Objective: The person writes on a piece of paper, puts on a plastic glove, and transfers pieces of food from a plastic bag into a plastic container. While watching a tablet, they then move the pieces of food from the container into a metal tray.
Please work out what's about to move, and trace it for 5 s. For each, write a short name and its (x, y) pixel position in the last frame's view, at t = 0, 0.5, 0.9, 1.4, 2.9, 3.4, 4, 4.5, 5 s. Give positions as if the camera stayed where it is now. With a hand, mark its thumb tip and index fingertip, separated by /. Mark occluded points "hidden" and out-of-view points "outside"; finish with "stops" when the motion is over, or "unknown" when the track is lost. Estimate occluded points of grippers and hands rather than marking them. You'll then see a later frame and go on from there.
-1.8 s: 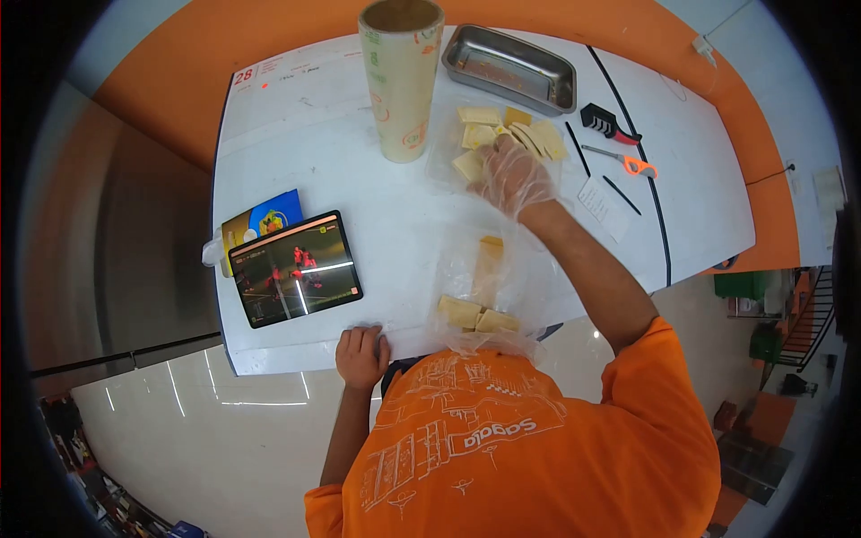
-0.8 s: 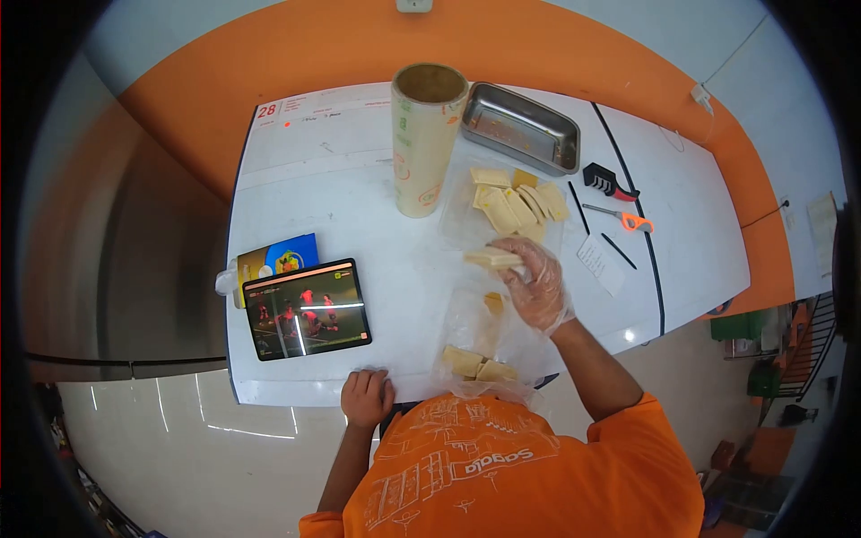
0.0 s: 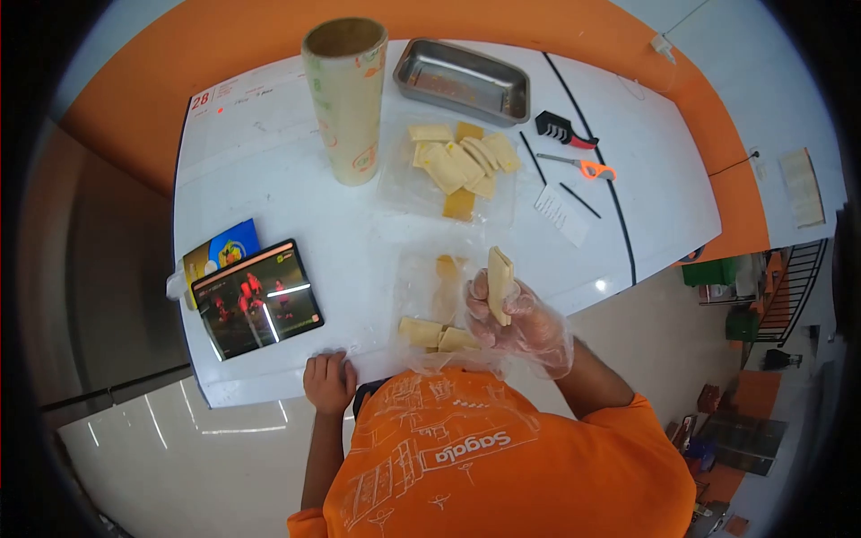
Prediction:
pale yellow food piece: (500, 284) (457, 317) (469, 320) stops
pale yellow food piece: (445, 169) (445, 169) (445, 169) (437, 183) (467, 281) stops
pale yellow food piece: (480, 155) (480, 155) (480, 155) (480, 155) (477, 147) (499, 161) (480, 303) stops
pale yellow food piece: (502, 152) (502, 152) (502, 152) (502, 152) (502, 152) (502, 152) (502, 152) (506, 141) (511, 236)
right hand: (512, 299)/(475, 288) (472, 335)/(480, 311) (447, 182)/(462, 156) (451, 192)/(440, 162) (477, 161)/(478, 146) (501, 173)/(492, 146) (499, 247)/(495, 236) (508, 157)/(515, 133) (525, 264)/(484, 217)

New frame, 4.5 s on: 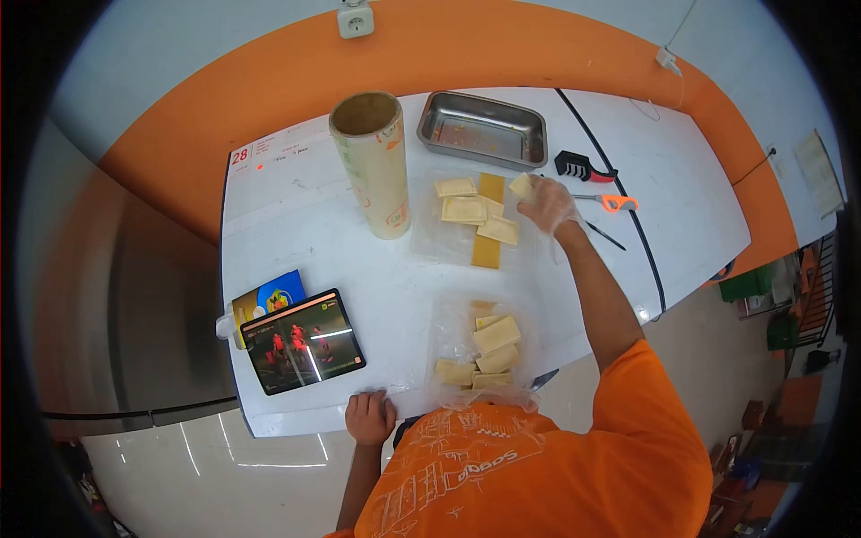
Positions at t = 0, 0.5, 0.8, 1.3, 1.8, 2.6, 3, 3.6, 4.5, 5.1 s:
pale yellow food piece: (525, 188) (524, 284) (496, 339) (492, 333) (492, 333) (492, 333) (492, 333) hidden hidden hidden
pale yellow food piece: (464, 210) (464, 210) (464, 210) (464, 210) (469, 218) (531, 293) (520, 305) (504, 340) stops
pale yellow food pieces: (498, 230) (498, 230) (498, 230) (498, 230) (498, 230) (498, 230) (498, 230) (493, 227) (487, 211) (497, 339)
right hand: (527, 204)/(533, 179) (534, 309)/(501, 268) (512, 369)/(487, 338) (478, 215)/(474, 193) (483, 228)/(478, 211) (531, 299)/(513, 286) (539, 307)/(520, 297) (504, 239)/(500, 208) (481, 231)/(495, 206) (505, 358)/(505, 328)

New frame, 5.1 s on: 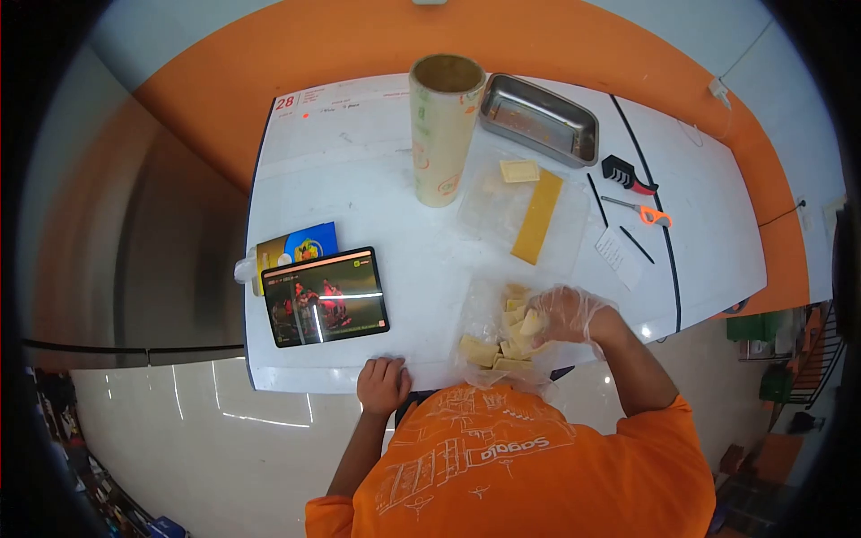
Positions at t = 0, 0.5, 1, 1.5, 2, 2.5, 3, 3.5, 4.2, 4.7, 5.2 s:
clear plastic lid with yellow tape: (526, 214) (526, 214) (526, 214) (526, 214) (526, 214) (526, 214) (526, 214) (546, 223) (508, 336) (498, 341) (494, 344)
pale yellow food pieces: (529, 324) (499, 333) (499, 333) (499, 333) (499, 333) (499, 333) hidden hidden hidden hidden hidden
pale yellow food piece: (519, 171) (509, 171) (532, 233) (509, 297) (509, 297) (509, 297) hidden hidden hidden hidden hidden
left hand: (403, 370)/(401, 361) (402, 371)/(399, 361) (403, 372)/(399, 362) (464, 396)/(460, 358) (468, 365)/(479, 350) (479, 341)/(483, 292) (522, 350)/(523, 309) (506, 345)/(513, 322) (448, 335)/(444, 310) (448, 375)/(438, 342) (450, 377)/(437, 349)
right hand: (535, 344)/(538, 315) (529, 180)/(515, 153) (540, 253)/(534, 221) (553, 372)/(552, 340) (554, 345)/(555, 341) (545, 321)/(542, 300) (542, 314)/(545, 300) (595, 253)/(591, 254) (554, 365)/(554, 356) (547, 369)/(550, 364) (544, 375)/(545, 376)

